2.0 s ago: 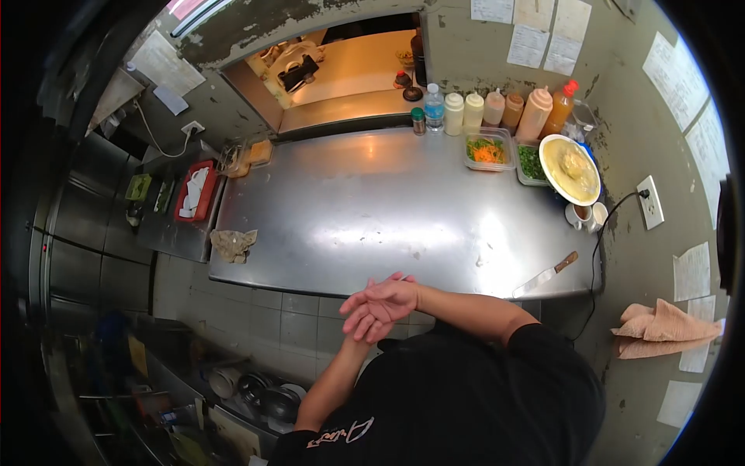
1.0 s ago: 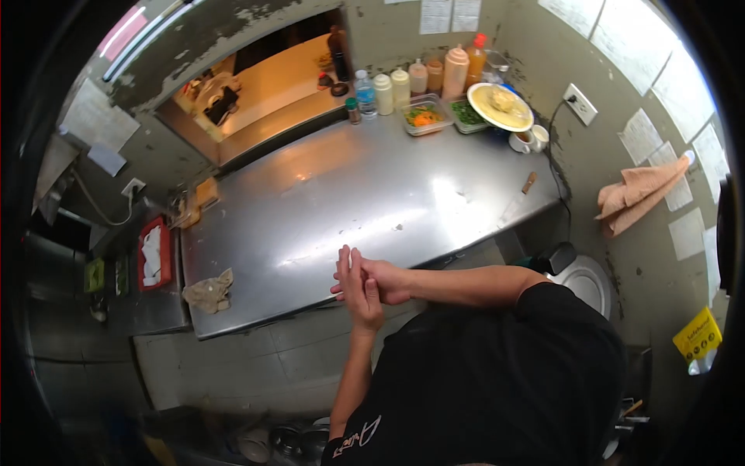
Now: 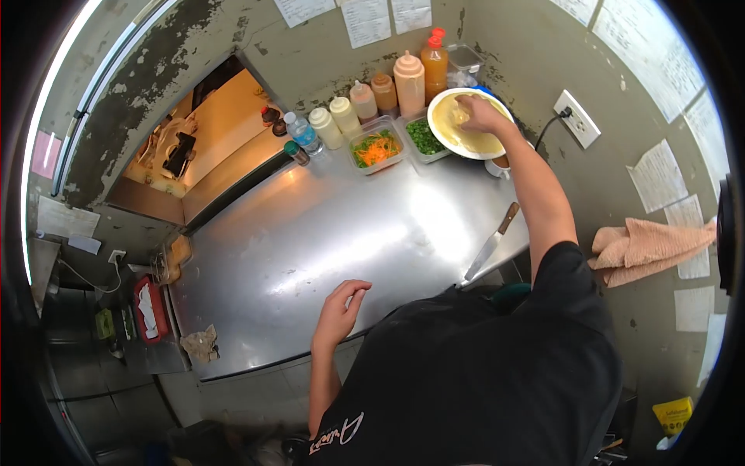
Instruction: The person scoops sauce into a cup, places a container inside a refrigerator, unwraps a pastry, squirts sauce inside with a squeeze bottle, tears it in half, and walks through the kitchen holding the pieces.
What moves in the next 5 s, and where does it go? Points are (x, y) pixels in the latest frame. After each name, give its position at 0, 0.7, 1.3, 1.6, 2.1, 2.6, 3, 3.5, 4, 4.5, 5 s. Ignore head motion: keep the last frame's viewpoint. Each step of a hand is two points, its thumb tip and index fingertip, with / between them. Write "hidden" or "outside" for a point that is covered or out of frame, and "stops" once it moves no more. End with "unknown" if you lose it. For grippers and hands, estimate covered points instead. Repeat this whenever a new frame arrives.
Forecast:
yellow pastry bun: (461, 114) (397, 254) (382, 256) (373, 251) (379, 271) (382, 260) (375, 237) (389, 260) (391, 246) (390, 245) (385, 241)
clear plastic wrapper: (460, 113) (390, 245) (372, 246) (363, 241) (359, 246) (341, 272) (361, 269) (381, 283) (375, 264) (378, 267) (381, 270)
left hand: (364, 292)/(368, 289) (381, 241)/(382, 233) (354, 247)/(361, 243) (345, 242)/(346, 245) (339, 238)/(347, 239) (308, 248)/(312, 248) (372, 246)/(369, 239) (387, 265)/(380, 244) (395, 258)/(380, 231) (395, 251)/(381, 225) (380, 243)/(370, 218)
right hand: (464, 125)/(458, 96) (403, 263)/(391, 233) (394, 267)/(381, 230) (394, 249)/(385, 224) (392, 301)/(370, 240) (405, 250)/(378, 238) (383, 258)/(379, 225) (400, 272)/(380, 233) (399, 256)/(385, 229) (395, 250)/(384, 231) (393, 247)/(376, 224)

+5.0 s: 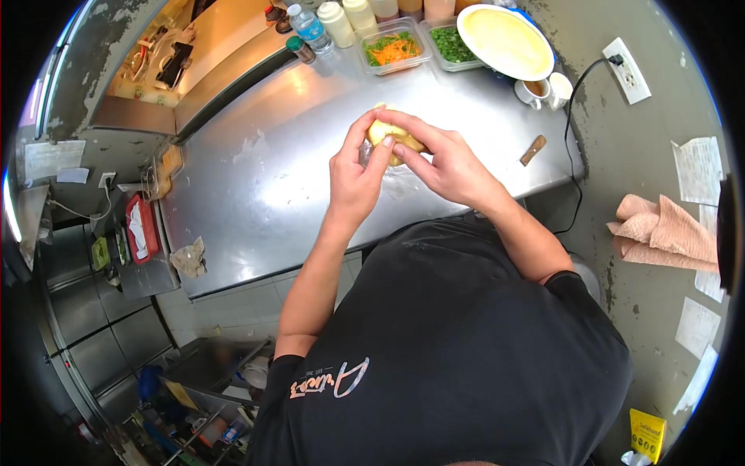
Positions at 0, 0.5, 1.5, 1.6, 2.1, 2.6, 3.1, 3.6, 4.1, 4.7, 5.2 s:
yellow pastry bun: (391, 136) (387, 134) (402, 130) (403, 132) (404, 126) (398, 131) (381, 121) (394, 109) (396, 128) (381, 106) (367, 88)
clear plastic wrapper: (383, 174) (374, 153) hidden hidden (405, 160) (409, 176) (408, 173) (408, 169) (395, 178) (391, 161) (384, 147)
large squeeze bottle of pink sauce: (439, 9) (439, 9) (439, 9) (439, 9) (439, 9) (439, 9) (439, 9) (439, 9) (439, 9) outside outside
left hand: (385, 142)/(377, 111) (394, 141)/(386, 115) (389, 136)/(386, 108) (387, 135)/(384, 107) (400, 138)/(400, 111) (394, 140)/(394, 115) (372, 128)/(376, 104) (383, 107)/(389, 97) (381, 121)/(385, 116) (352, 111)/(375, 106) (328, 95)/(366, 85)
right hand: (400, 147)/(383, 115) (401, 149)/(385, 124) (407, 139)/(399, 111) (406, 141)/(398, 112) (416, 137)/(406, 106) (416, 140)/(399, 113) (396, 138)/(384, 108) (413, 114)/(397, 88) (413, 107)/(408, 68) outside outside

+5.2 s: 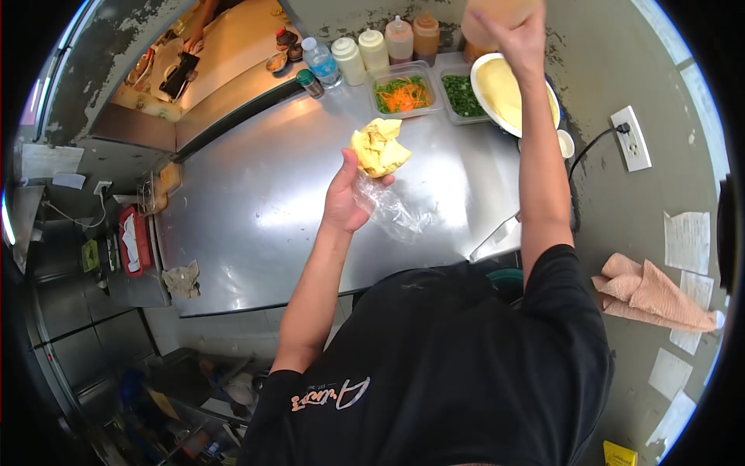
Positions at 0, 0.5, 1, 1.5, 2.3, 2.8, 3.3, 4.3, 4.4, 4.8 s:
yellow pastry bun: (380, 148) (382, 152) (393, 154) (396, 140) (301, 197) (228, 287) (171, 380) (148, 390) (144, 390) (128, 373)
clear plastic wrapper: (391, 211) (398, 215) (406, 219) (410, 208) (341, 253) (268, 327) (202, 387) (166, 390) (159, 389) (138, 375)
large squeeze bottle of pink sauce: (495, 17) (467, 104) (474, 101) (487, 93) (456, 28) (434, 50) (434, 50) hidden hidden hidden
left hand: (341, 152)/(378, 143) (348, 150)/(382, 133) (359, 151)/(388, 135) (356, 143)/(386, 126) (263, 220)/(289, 185) (209, 317)/(221, 279) (175, 390)/(169, 358) (152, 391)/(152, 383) (148, 391)/(148, 383) (129, 382)/(127, 369)
right hand: (495, 3)/outside (475, 102)/(415, 81) (468, 107)/(421, 84) (501, 97)/(455, 57) (439, 27)/(463, 15) (233, 332)/(189, 273) (187, 390)/(158, 387) (141, 380)/(139, 393) (139, 379)/(136, 391) (121, 375)/(114, 376)

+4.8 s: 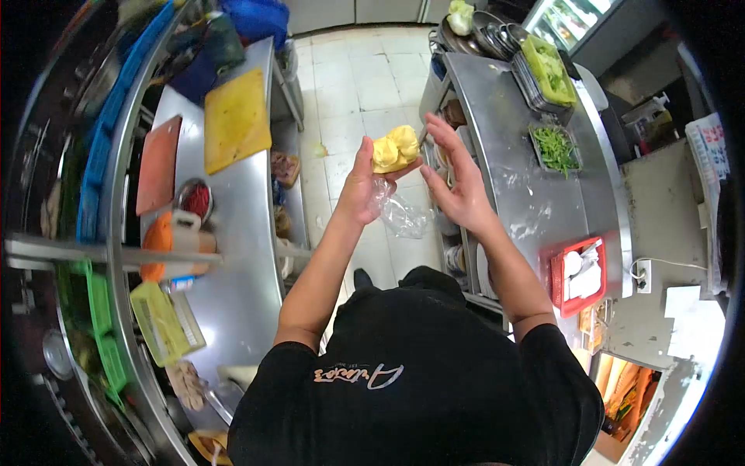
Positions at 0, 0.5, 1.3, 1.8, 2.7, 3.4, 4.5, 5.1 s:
yellow pastry bun: (395, 149) (402, 54) outside outside outside outside outside outside
clear plastic wrapper: (402, 214) (388, 99) (361, 20) hidden hidden hidden hidden hidden
left hand: (362, 140)/(402, 144) (378, 52)/(396, 64) outside outside outside outside outside outside
right hand: (429, 170)/(429, 129) (421, 51)/(412, 25) (368, 17)/(363, 17) (300, 24)/(302, 29) outside outside outside outside

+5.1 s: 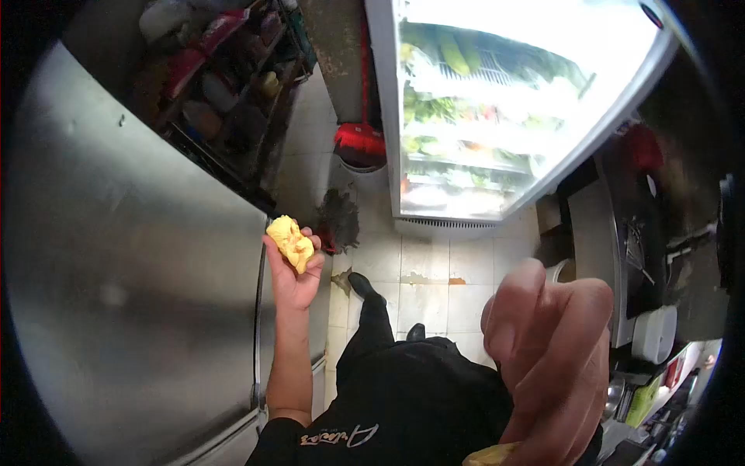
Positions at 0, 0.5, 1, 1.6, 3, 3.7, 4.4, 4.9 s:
yellow pastry bun: (291, 242) (256, 96) (265, 158) (227, 155) outside outside outside outside
yellow pastry half: (491, 456) (241, 32) (310, 19) (280, 39) outside outside outside outside
left hand: (261, 237)/(293, 224) (237, 101)/(250, 87) (249, 150)/(269, 145) (236, 132)/(249, 129) outside outside outside outside
right hand: outside (241, 35)/(246, 18) (314, 19)/(311, 21) (287, 39)/(282, 40) outside outside outside outside

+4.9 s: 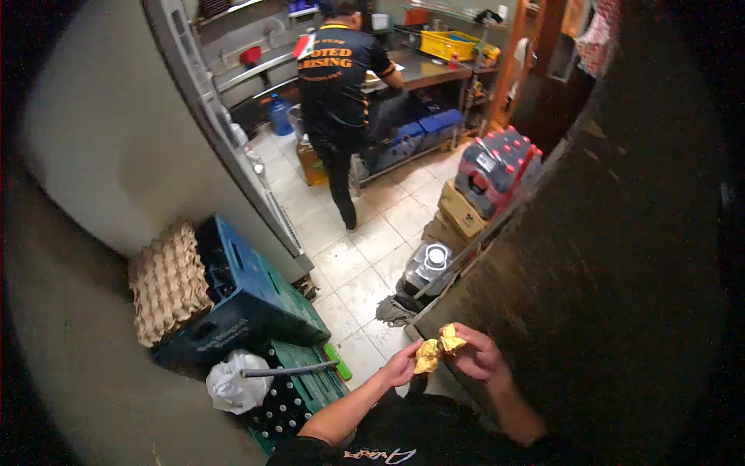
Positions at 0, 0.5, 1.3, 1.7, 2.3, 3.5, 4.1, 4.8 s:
yellow pastry bun: (427, 355) (488, 417) outside outside outside hidden hidden hidden
yellow pastry half: (451, 339) (526, 430) hidden hidden hidden hidden hidden hidden
left hand: (418, 340)/(437, 345) (495, 409)/(497, 410) outside outside unknown
right hand: (459, 334)/(443, 335) (530, 421)/(526, 411) unknown

